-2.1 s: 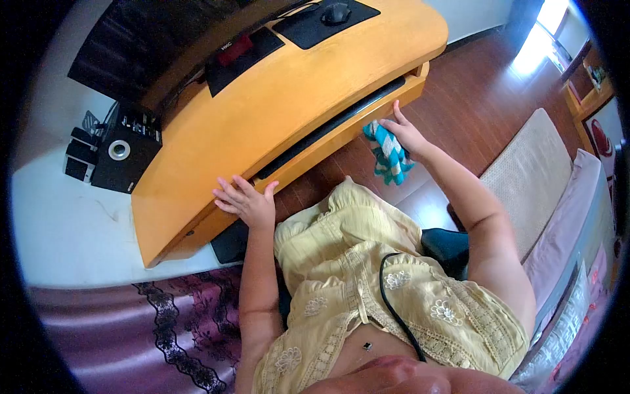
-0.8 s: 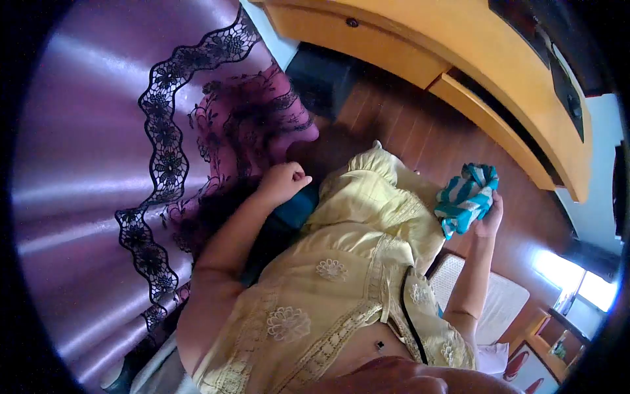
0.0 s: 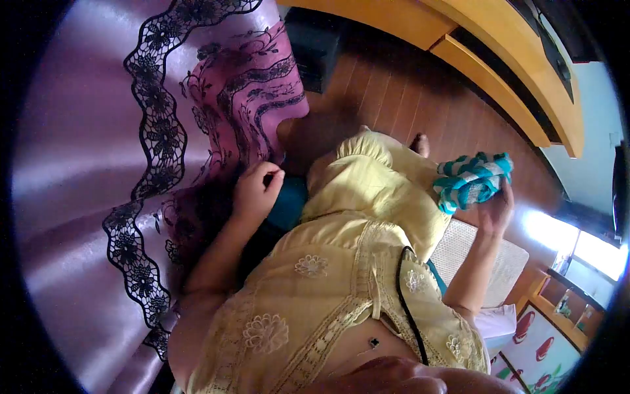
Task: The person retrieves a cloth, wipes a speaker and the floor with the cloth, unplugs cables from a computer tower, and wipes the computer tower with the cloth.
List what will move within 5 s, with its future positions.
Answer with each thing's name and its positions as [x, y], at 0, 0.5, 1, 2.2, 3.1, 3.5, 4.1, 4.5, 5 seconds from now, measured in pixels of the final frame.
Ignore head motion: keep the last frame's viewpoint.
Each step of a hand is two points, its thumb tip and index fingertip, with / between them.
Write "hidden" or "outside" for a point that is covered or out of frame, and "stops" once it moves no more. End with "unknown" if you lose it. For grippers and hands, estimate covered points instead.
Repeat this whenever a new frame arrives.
teal and white striped cloth: [472, 181] [472, 139] [410, 94] [397, 118] [441, 114] [422, 61] [410, 46] [422, 65] [424, 61]
black computer tower: [313, 47] [313, 47] [313, 47] [313, 47] [313, 47] [373, 55] [366, 55] [377, 71] [373, 80]
dark blue armchair with floral cushion: [278, 217] [276, 220] [291, 267] [294, 283] [278, 287] stops
left hand: [280, 173]/[276, 171] [273, 243]/[276, 226] [276, 251]/[268, 220] [269, 258]/[225, 255] [373, 109]/[369, 106] [372, 79]/[343, 69] [359, 78]/[342, 68] [369, 102]/[349, 95] [377, 118]/[359, 116]
right hand: [508, 179]/[500, 161] [495, 111]/[486, 97] [421, 82]/[402, 74] [384, 115]/[371, 112] [449, 99]/[440, 92] [436, 49]/[430, 42] [422, 32]/[417, 26] [433, 51]/[431, 43] [433, 49]/[426, 42]

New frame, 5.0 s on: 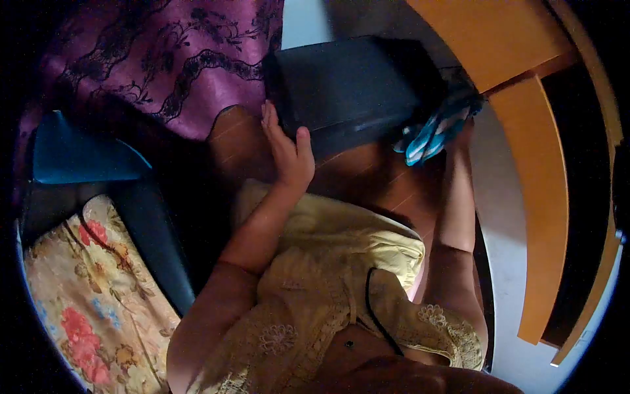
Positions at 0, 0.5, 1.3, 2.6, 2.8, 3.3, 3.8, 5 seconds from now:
teal and white striped cloth: [439, 126] [301, 96] [335, 107] [335, 107] [335, 107] [375, 95] [430, 108] [342, 94]
black computer tower: [349, 97] [386, 78] stops
left hand: [302, 127]/[271, 104] [282, 124]/[252, 99] [300, 126]/[300, 108] [299, 127]/[299, 113] [305, 122]/[302, 111] [309, 89]/[306, 65] [314, 85]/[275, 53] [303, 91]/[257, 70]
right hand: [461, 106]/[456, 96] [281, 115]/[297, 71] [456, 66]/[457, 60] [456, 75]/[457, 70] [453, 75]/[454, 69] [309, 127]/[321, 69] [406, 69]/[414, 51] [287, 77]/[281, 62]

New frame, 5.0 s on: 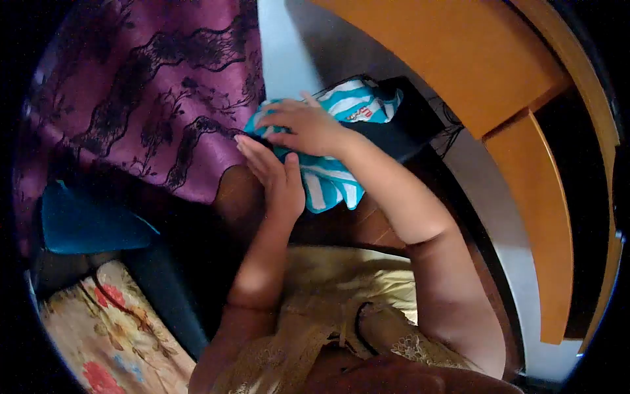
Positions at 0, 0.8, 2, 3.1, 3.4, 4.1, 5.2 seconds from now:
teal and white striped cloth: [330, 143] [326, 140] [412, 161] [374, 185] [359, 192] [336, 244] [408, 124]
black computer tower: [359, 133] [359, 133] [353, 151] [344, 142] [349, 135] [342, 132] [342, 132]
left hand: [291, 151]/[244, 136] [299, 150]/[259, 129] [316, 153]/[307, 129] [318, 155]/[310, 127] [319, 155]/[311, 126] [313, 144]/[294, 113] [249, 204]/[242, 193]
right hand: [274, 139]/[266, 124] [303, 157]/[295, 139] [409, 157]/[422, 153] [364, 183]/[370, 178] [353, 188]/[359, 183] [353, 249]/[354, 231] [387, 163]/[380, 157]

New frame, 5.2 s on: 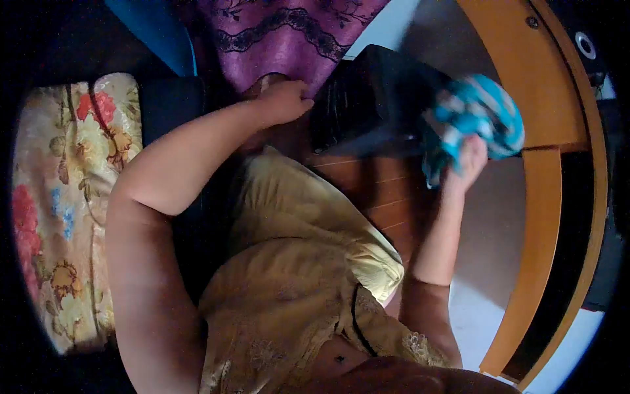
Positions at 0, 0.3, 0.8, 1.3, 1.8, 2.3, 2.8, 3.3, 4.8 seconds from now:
teal and white striped cloth: [472, 123] [391, 86] [395, 178] [392, 175] [401, 155] [310, 141] [359, 79] [371, 70] [343, 105]
left hand: [311, 100]/[305, 89] [317, 116]/[313, 110] [306, 215]/[314, 207] [365, 180]/[368, 173] [351, 141]/[354, 162] [330, 84]/[344, 85] [395, 55]/[391, 62] [406, 59]/[398, 58] [363, 84]/[360, 76]
right hand: [462, 132]/[454, 127] [372, 98]/[377, 80] [438, 167]/[430, 149] [472, 161]/[467, 156] [459, 91]/[455, 51] [442, 94]/[444, 84] [424, 100]/[435, 87] [422, 100]/[433, 85] [433, 106]/[441, 91]

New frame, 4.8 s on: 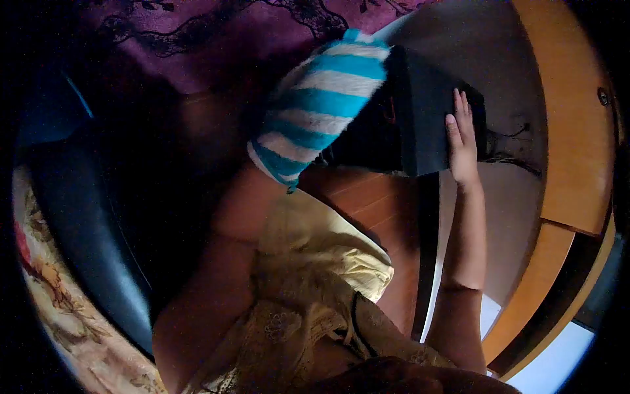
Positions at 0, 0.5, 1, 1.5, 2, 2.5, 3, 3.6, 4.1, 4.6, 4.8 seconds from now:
teal and white striped cloth: [320, 106] [323, 83] [325, 94] [331, 148] [337, 166] [344, 179] [364, 175] [315, 117] [319, 150] [310, 139] [327, 130]
left hand: [350, 74]/[346, 62] [329, 51]/[325, 44] [337, 55]/[334, 48] [375, 131]/[372, 119] [365, 150]/[362, 136] [364, 155]/[363, 141] [360, 159]/[359, 144] [335, 87]/[334, 77] [349, 135]/[348, 119] [353, 128]/[354, 113] [355, 126]/[356, 110]
right hand: [448, 115]/[458, 91] [449, 117]/[459, 93] [449, 115]/[460, 93] [449, 116]/[460, 93] [458, 117]/[468, 95] [461, 119]/[471, 95] [454, 121]/[462, 98] [454, 119]/[460, 97] [456, 124]/[462, 102] unknown

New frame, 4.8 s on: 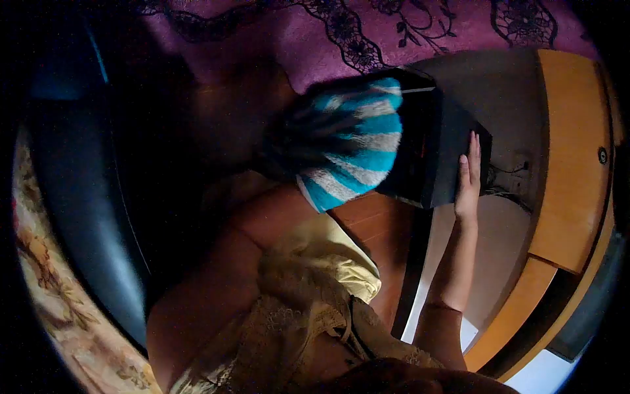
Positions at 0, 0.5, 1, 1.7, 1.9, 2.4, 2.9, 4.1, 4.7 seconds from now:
teal and white striped cloth: [345, 140] [336, 144] [325, 142] [370, 176] [383, 161] [332, 123] [298, 127] [316, 152] [309, 154]
left hand: [373, 140]/[375, 124] [385, 135]/[388, 120] [377, 126]/[380, 112] [397, 138]/[402, 121] [412, 139]/[418, 123] [370, 97]/[375, 96] [332, 98]/[333, 100] [341, 115]/[340, 108] [348, 124]/[347, 115]

